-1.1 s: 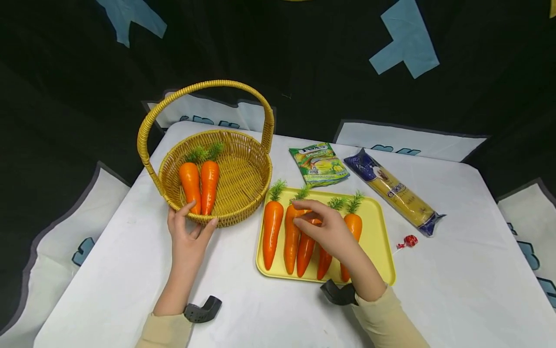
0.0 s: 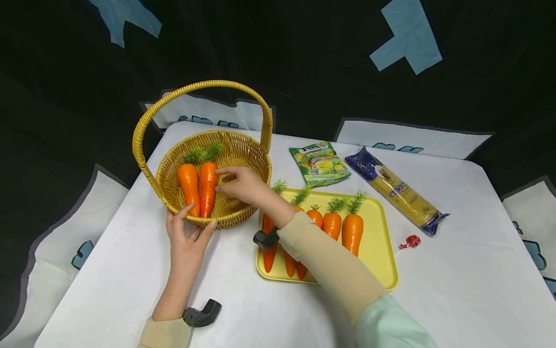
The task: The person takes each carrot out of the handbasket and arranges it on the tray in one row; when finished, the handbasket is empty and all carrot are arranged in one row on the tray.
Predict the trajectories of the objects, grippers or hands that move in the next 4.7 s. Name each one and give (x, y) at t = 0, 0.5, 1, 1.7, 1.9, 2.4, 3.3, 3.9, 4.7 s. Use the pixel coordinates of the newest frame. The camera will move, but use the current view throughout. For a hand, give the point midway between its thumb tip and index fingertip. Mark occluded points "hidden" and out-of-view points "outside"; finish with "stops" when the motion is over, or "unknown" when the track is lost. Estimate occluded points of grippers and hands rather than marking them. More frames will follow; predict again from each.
orange carrot with green top: (208, 186) (208, 186) (207, 187) (205, 187) (206, 188) (207, 183) (224, 167) (262, 176) (332, 207)
right hand: (210, 181) (203, 185) (197, 192) (192, 198) (193, 196) (196, 193) (213, 177) (251, 187) (318, 216)

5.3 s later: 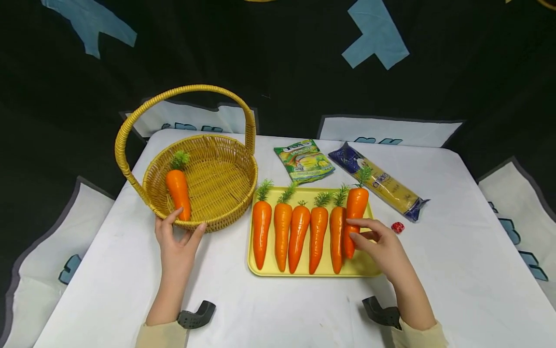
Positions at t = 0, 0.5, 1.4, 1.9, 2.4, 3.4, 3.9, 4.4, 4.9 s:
orange carrot with green top: (354, 218) (358, 231) (353, 232) stops
right hand: (340, 227) (343, 238) (339, 241) (328, 217) (277, 190) (183, 195) (171, 199) (166, 202) (167, 202)

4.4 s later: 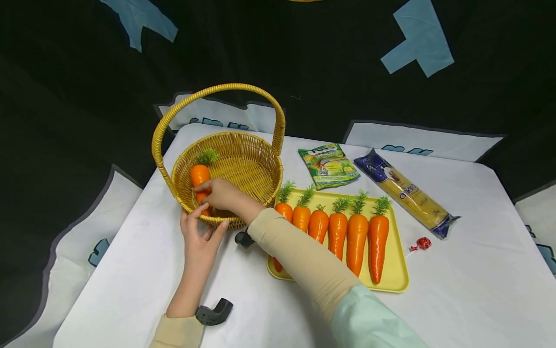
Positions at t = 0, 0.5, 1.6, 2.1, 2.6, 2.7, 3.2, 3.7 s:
orange carrot with green top: (202, 189) (202, 188) (252, 171) (289, 191) (341, 208) (353, 212) (393, 232) (396, 242)
right hand: (191, 195) (192, 196) (242, 179) (279, 201) (330, 216) (341, 220) (379, 237) (383, 246)

